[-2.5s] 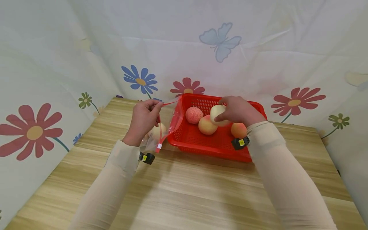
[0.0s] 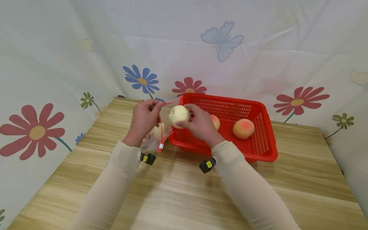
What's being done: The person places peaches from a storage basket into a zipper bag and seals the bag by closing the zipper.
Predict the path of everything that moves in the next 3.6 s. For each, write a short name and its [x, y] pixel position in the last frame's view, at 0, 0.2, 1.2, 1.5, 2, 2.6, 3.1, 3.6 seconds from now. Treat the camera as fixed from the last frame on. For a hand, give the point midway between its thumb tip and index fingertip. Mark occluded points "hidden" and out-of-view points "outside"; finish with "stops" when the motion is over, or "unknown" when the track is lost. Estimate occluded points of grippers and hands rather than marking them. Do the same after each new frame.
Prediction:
clear zipper bag with red seal: [160, 130] [160, 130] [159, 129] [160, 129] [160, 128] [154, 121] [146, 115] [143, 117]
pale cream peach with pink tip: [179, 117] [178, 116] [170, 115] [164, 117] [164, 117] [157, 111] [157, 127] [151, 130]
pale yellow peach: [159, 132] [159, 132] [159, 132] [159, 132] [159, 132] [155, 131] [143, 142] [134, 143]
left hand: [161, 105] [161, 105] [160, 104] [160, 105] [159, 104] [148, 96] [125, 80] [124, 80]
right hand: [176, 115] [175, 114] [171, 119] [171, 120] [179, 112] [174, 107] [169, 94] [166, 99]

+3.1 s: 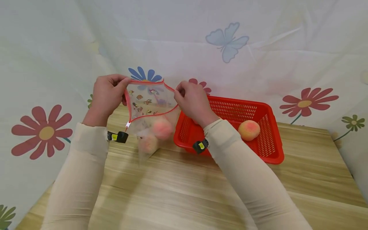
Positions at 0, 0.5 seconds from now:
pale yellow peach: [148, 143] [139, 144]

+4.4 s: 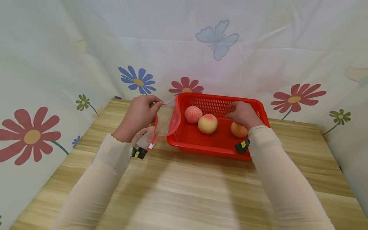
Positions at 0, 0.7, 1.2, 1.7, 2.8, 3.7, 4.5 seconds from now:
yellow peach with pink blush: [240, 128] [240, 128] [240, 129] [237, 127] [225, 127] [206, 128] [191, 129]
right hand: [222, 112] [228, 121] [229, 124] [226, 123] [216, 123] [200, 123] [187, 123]

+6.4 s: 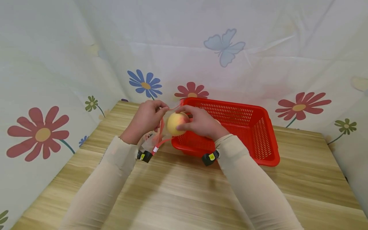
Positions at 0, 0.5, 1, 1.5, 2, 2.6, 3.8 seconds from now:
clear zipper bag with red seal: [160, 130] [160, 131] [161, 130] [162, 130] [162, 129] [161, 129] [144, 121]
yellow peach with pink blush: [177, 124] [177, 124] [165, 133] [165, 133] [165, 133] [165, 133] [145, 132]
left hand: [167, 111] [166, 110] [166, 110] [166, 109] [166, 109] [165, 108] [117, 88]
right hand: [173, 120] [173, 118] [175, 118] [179, 118] [185, 116] [178, 128] [157, 93]

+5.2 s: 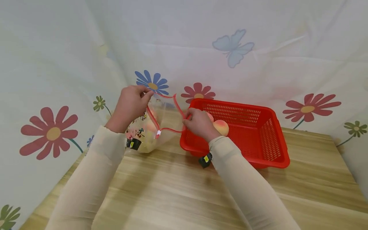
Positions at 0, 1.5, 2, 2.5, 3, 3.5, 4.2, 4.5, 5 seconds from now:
clear zipper bag with red seal: [155, 124] [164, 128] stops
yellow peach with pink blush: [220, 128] [220, 128] [220, 128] [220, 128] [218, 130] [218, 129] [215, 129] [213, 129] [204, 126]
left hand: [152, 94] [164, 108] stops
right hand: [180, 120] [199, 117] [207, 117] [209, 123] [209, 126] [210, 126] [207, 124] [205, 124] [198, 122]

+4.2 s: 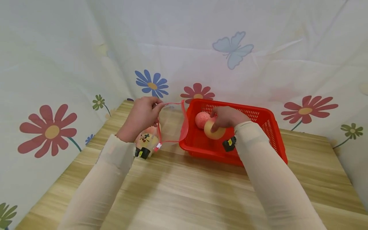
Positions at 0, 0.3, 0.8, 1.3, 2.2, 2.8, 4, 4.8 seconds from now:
yellow peach with pink blush: [214, 129] [212, 129] [204, 126] [195, 123] [183, 127] [167, 130] stops
right hand: [206, 125] [204, 125] [198, 122] [190, 119] [177, 122] [177, 123] [189, 108] [196, 108]

